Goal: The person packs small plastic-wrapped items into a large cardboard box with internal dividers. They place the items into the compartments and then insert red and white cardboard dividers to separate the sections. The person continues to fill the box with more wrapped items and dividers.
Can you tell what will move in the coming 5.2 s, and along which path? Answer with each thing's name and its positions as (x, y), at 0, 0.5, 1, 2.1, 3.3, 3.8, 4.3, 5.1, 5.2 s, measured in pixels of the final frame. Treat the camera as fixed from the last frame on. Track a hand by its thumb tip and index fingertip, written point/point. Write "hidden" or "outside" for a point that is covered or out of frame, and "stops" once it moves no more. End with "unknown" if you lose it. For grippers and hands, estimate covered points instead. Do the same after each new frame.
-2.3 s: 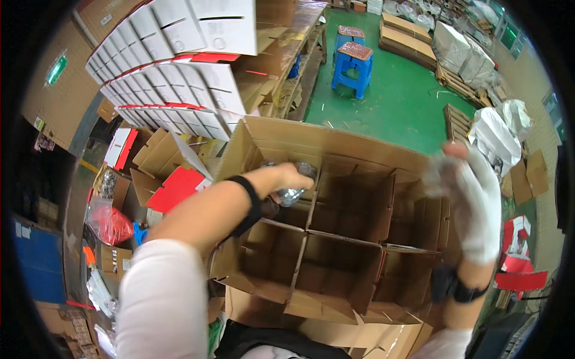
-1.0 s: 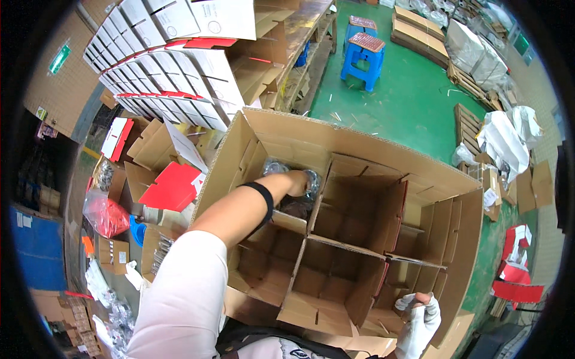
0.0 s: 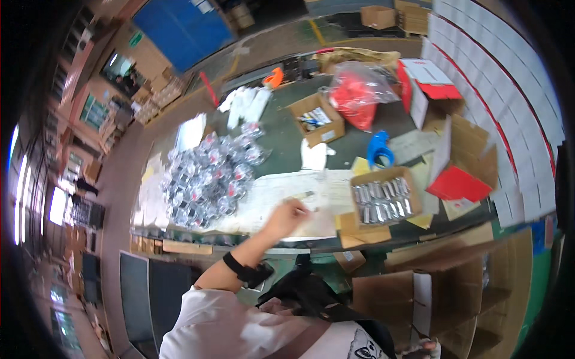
plastic-wrapped shiny cups: hidden (232, 187) (250, 191) (410, 330) (483, 307) stops
plastic-wrapped shiny cups: hidden (231, 202) (238, 196) hidden (480, 320) (468, 324) (475, 330) hidden hidden
left hand: (313, 215)/(306, 212) (248, 217)/(241, 208) (250, 211)/(244, 193) (248, 198)/(245, 186) (473, 329)/(472, 321) (468, 319)/(470, 312) (458, 334)/(473, 325) (208, 196)/(191, 191) (219, 200)/(202, 192)
right hand: outside/(425, 343) (242, 198)/(246, 192) (260, 199)/(260, 194) (397, 346)/(418, 327) unknown

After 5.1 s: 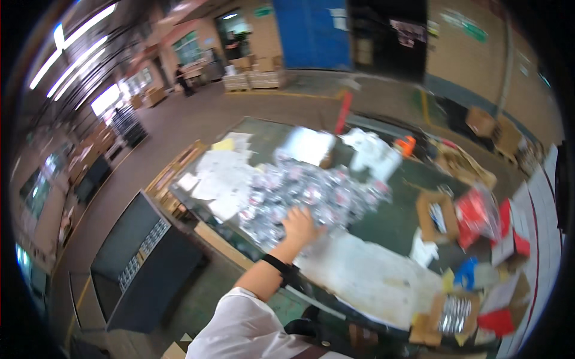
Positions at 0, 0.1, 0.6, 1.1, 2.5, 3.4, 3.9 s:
plastic-wrapped shiny cups: hidden hidden (326, 189) (354, 227) (363, 227) hidden hidden
plastic-wrapped shiny cups: hidden hidden (306, 218) (302, 234) (324, 251) outside hidden
left hand: (319, 227)/(302, 209) (323, 236)/(309, 216) (319, 236)/(316, 217) (301, 251)/(297, 229) (318, 269)/(320, 259) outside/(435, 357) unknown
right hand: outside (421, 331)/(424, 321) (315, 200)/(325, 182) (347, 235)/(359, 219) (355, 242)/(364, 223) unknown

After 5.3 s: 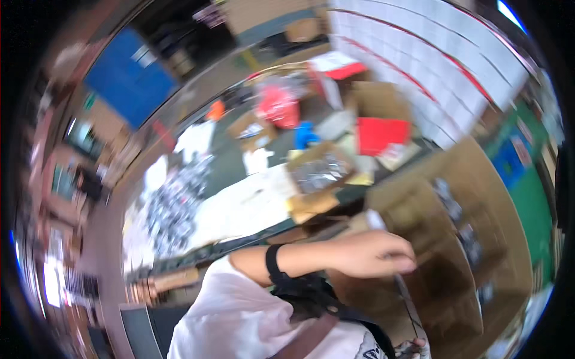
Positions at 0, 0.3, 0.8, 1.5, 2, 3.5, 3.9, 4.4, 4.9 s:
plastic-wrapped shiny cups: hidden hidden (178, 212) (177, 224) (248, 214) (390, 214) stops
plastic-wrapped shiny cups: hidden (167, 209) (154, 227) (188, 253) (196, 243) (404, 233) (406, 243) hidden hidden
left hand: (396, 260)/(398, 253) (176, 207)/(163, 209) (157, 231)/(154, 227) (201, 260)/(189, 254) (206, 259)/(197, 249) (406, 243)/(403, 231) (381, 255)/(389, 248) (408, 248)/(413, 235) (159, 214)/(147, 215)
right hand: (415, 356)/(415, 343) (293, 273)/(296, 266) (180, 218)/(185, 208) (183, 238)/(181, 233) (248, 230)/(255, 213) (505, 304)/(506, 282) (433, 353)/(435, 345) (396, 304)/(399, 293) (217, 227)/(219, 229)

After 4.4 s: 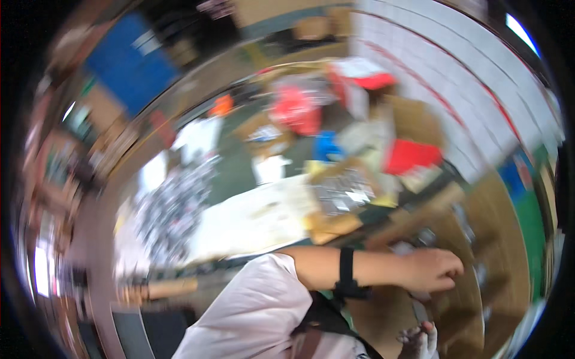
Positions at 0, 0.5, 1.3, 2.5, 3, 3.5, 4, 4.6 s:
plastic-wrapped shiny cups: hidden hidden (176, 204) (409, 277) (433, 290) (438, 294) (444, 297) (444, 297)
plastic-wrapped shiny cups: hidden hidden (176, 228) (205, 181) (374, 251) (448, 302) (434, 306) hidden
left hand: (449, 286)/(453, 274) (164, 200)/(150, 200) (180, 223)/(172, 225) (214, 205)/(232, 203) (349, 262)/(365, 247) (454, 304)/(443, 308) (413, 324)/(431, 303) (495, 294)/(494, 281)
right hand: (424, 333)/(425, 322) (241, 236)/(242, 237) (180, 218)/(182, 200) (385, 306)/(417, 282) (415, 294)/(421, 296) unknown

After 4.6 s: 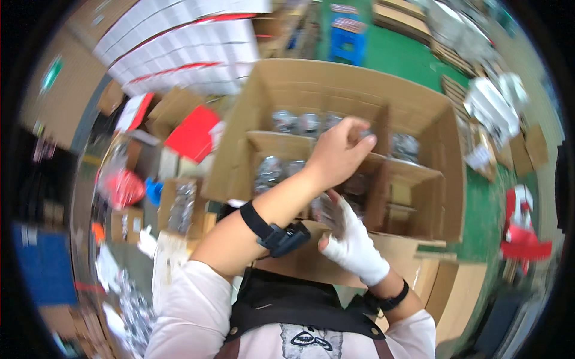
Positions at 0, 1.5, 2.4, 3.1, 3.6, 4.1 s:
plastic-wrapped shiny cups: hidden (133, 307) (294, 306) (384, 204) (402, 211) (402, 211)
plastic-wrapped shiny cups: hidden (153, 312) hidden (202, 229) (397, 193) (397, 206)
left hand: (373, 141)/(362, 131) (168, 314)/(154, 314) (153, 322)/(149, 317) (193, 262)/(182, 231) (395, 204)/(391, 197) (401, 245)/(398, 224)
right hand: (317, 240)/(330, 199) (142, 300)/(133, 298) (314, 310)/(336, 277) (371, 223)/(381, 213) (480, 286)/(479, 277) (438, 293)/(439, 286)

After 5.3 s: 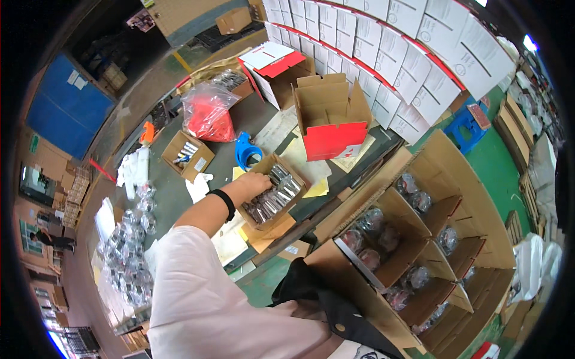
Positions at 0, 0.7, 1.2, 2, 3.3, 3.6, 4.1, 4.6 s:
bunch of wrapped metal tubes: (270, 185) (268, 196) (236, 176) (212, 187) (412, 198) (409, 200) (402, 181) (403, 216)
bunch of wrapped metal tubes: (261, 209) (261, 209) (259, 209) (248, 200) hidden hidden hidden hidden
left hand: (254, 196)/(265, 188) (250, 205)/(257, 201) (238, 189)/(240, 180) (223, 199)/(219, 182) (409, 201)/(409, 192) (406, 201)/(409, 192) (400, 184)/(398, 178) (401, 228)/(399, 210)
right hand: (385, 336)/(388, 328) (271, 186)/(276, 187) (265, 216)/(272, 209) (246, 203)/(245, 203) (434, 220)/(435, 225) (432, 221)/(433, 224) (445, 238)/(443, 239) (414, 245)/(425, 239)

